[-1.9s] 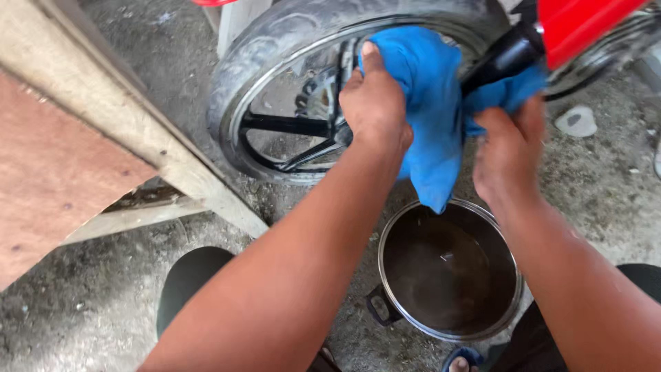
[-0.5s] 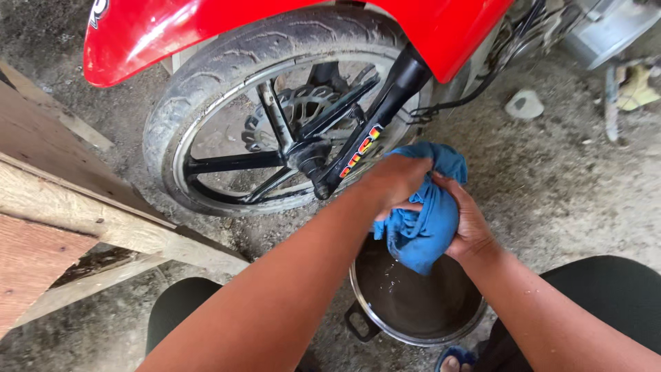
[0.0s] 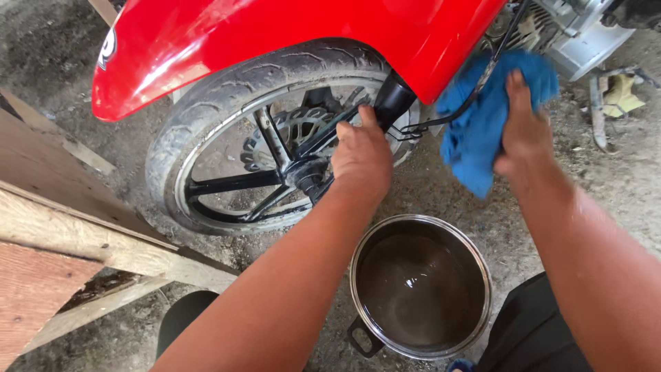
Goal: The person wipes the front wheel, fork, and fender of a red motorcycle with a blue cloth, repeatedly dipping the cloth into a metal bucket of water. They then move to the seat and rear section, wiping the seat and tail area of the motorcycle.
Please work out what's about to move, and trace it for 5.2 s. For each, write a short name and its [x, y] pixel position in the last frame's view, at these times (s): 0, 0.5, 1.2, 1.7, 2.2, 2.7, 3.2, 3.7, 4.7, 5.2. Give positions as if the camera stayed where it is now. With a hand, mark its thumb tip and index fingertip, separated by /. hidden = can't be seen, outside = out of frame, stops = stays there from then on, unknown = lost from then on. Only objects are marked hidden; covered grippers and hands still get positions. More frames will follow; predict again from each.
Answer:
blue cloth: [483, 119] [467, 105] [497, 146] [482, 154] [483, 97] [479, 117] [454, 106] [470, 94] [498, 74] [489, 63]
left hand: [378, 141]/[358, 114] [379, 140]/[362, 123] [504, 135]/[454, 100] [426, 111]/[421, 127] [416, 116]/[404, 124] [419, 148]/[418, 133] [395, 95]/[384, 83] [430, 112]/[399, 74] [490, 84]/[480, 92] [467, 55]/[462, 59]
right hand: [515, 80]/[499, 92] [500, 56]/[486, 60] [579, 123]/[491, 112] [514, 149]/[509, 129] [553, 42]/[538, 43] [530, 6]/[510, 15] [482, 18]/[471, 15] [475, 22]/[471, 15] [448, 8]/outside [450, 10]/outside

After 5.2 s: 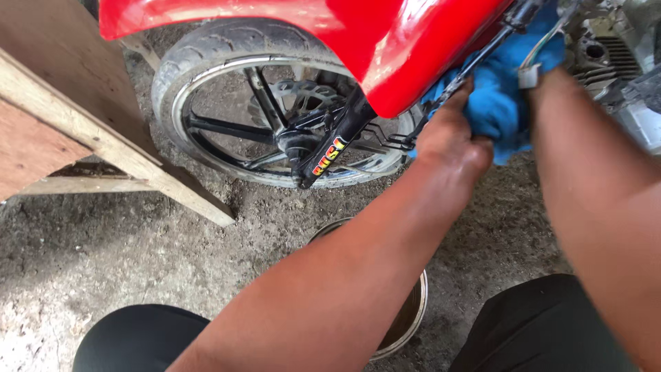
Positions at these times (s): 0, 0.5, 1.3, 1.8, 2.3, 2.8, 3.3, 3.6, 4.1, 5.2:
blue cloth: [498, 98] [507, 90] [491, 108] [494, 115] [484, 129] [487, 120] [493, 116] [490, 114] [485, 134] [493, 131]
left hand: [463, 82]/[464, 84] [463, 71]/[461, 78] [455, 87]/[448, 105] [465, 91]/[444, 109] [449, 106]/[452, 111] [453, 98]/[457, 97] [450, 103]/[451, 101] [456, 101]/[455, 99] [447, 106]/[446, 104] [453, 106]/[451, 101]
right hand: [484, 27]/outside [479, 37]/[498, 1] [466, 80]/[485, 37] [474, 62]/[491, 34] [477, 94]/[484, 79] [477, 85]/[493, 58] [496, 64]/[505, 53] [480, 72]/[504, 49] [463, 105]/[495, 90] [451, 101]/[468, 106]

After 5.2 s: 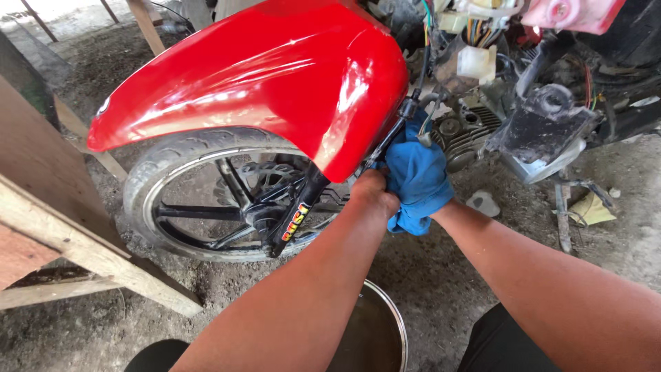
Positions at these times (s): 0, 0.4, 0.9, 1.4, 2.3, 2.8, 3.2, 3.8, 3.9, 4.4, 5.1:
blue cloth: [417, 181] [411, 186] [419, 181] [412, 182] [403, 198] [388, 205] [388, 208] [390, 211] [391, 207] [396, 216] [350, 287]
left hand: [385, 166]/[383, 163] [386, 169]/[383, 165] [393, 180]/[390, 175] [384, 195]/[381, 188] [376, 199]/[375, 190] [361, 218]/[369, 207] [362, 222]/[365, 212] [368, 227]/[367, 219] [369, 227]/[369, 220] [362, 234]/[364, 221] [312, 250]/[321, 248]
right hand: [382, 164]/[395, 166] [391, 166]/[397, 157] [403, 155]/[415, 123] [395, 171]/[415, 143] [395, 177]/[397, 174] [371, 169]/[369, 167] [360, 167]/[357, 170] [355, 171]/[349, 173] [362, 170]/[357, 166] [399, 175]/[400, 165] [350, 273]/[349, 265]

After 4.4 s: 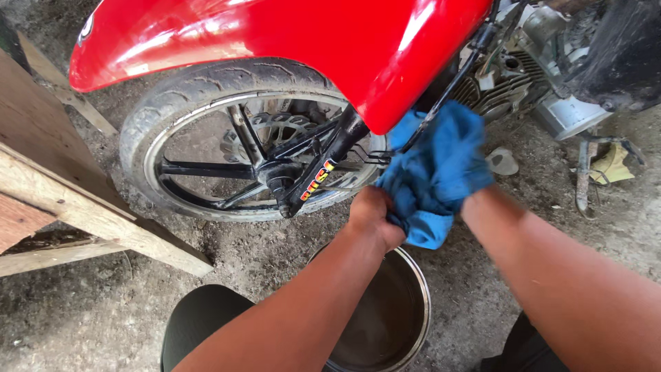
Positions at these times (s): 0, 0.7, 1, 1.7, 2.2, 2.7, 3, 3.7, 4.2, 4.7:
blue cloth: [434, 174] [380, 248] [366, 264] [369, 293] [359, 290] [360, 283] [363, 279] [355, 285] [356, 305] [359, 292]
left hand: [394, 193]/[396, 179] [336, 210]/[348, 208] [333, 245]/[339, 244] [329, 280]/[321, 245] [344, 264]/[345, 262] [335, 250]/[346, 263] [346, 238]/[361, 246] [341, 329]/[341, 324] [340, 278]/[343, 293] [340, 267]/[335, 273]
right hand: [439, 127]/[440, 115] [380, 234]/[377, 226] [360, 261]/[359, 255] [401, 304]/[403, 300] [369, 329]/[358, 291] [341, 258]/[345, 262] [347, 249]/[358, 247] [385, 337]/[378, 308] [330, 288]/[333, 280] [372, 282]/[367, 256]

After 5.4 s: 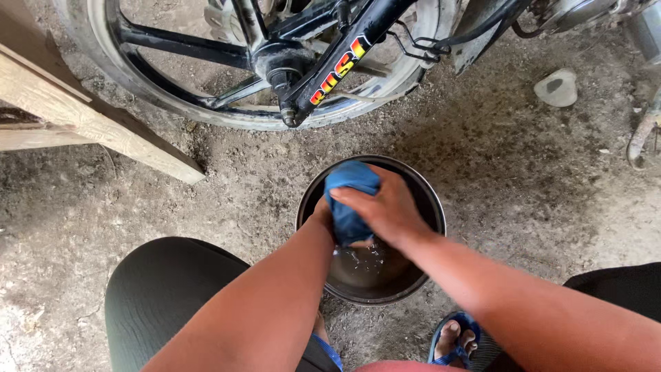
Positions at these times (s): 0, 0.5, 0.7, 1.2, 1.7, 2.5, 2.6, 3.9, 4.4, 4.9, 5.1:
blue cloth: [351, 202] [357, 213] [363, 221] [351, 211] [363, 221] [376, 200] [380, 202] [379, 212] [387, 220] [376, 208] [376, 197]
left hand: [352, 186]/[364, 206] [331, 188]/[328, 198] [335, 195]/[326, 207] [350, 178]/[351, 199] [337, 184]/[322, 198] [345, 179]/[356, 196] [347, 175]/[357, 194] [385, 183]/[363, 166] [395, 195]/[384, 171] [371, 178]/[349, 172] [347, 165]/[335, 182]
right hand: [340, 196]/[343, 186] [386, 223]/[379, 201] [412, 260]/[397, 245] [333, 205]/[330, 194] [388, 233]/[389, 211] [414, 177]/[392, 172] [413, 182]/[388, 182] [378, 177]/[360, 192] [380, 191]/[368, 206] [381, 171]/[364, 191] [401, 150]/[367, 172]

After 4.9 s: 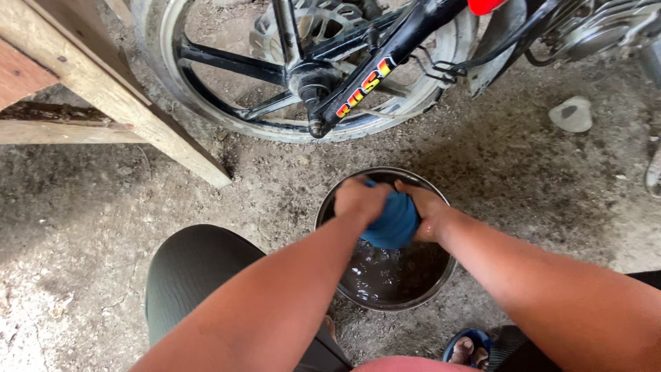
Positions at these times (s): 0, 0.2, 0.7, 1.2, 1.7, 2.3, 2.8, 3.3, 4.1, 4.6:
blue cloth: [390, 217] [391, 206] [397, 193] [438, 169] outside hidden hidden hidden hidden hidden
left hand: [387, 187]/[366, 182] [365, 175]/[352, 191] [362, 167]/[364, 182] [386, 130]/[375, 169] outside unknown
right hand: [396, 182]/[380, 201] [416, 161]/[383, 181] [421, 164]/[397, 177] [500, 84]/[439, 144] unknown

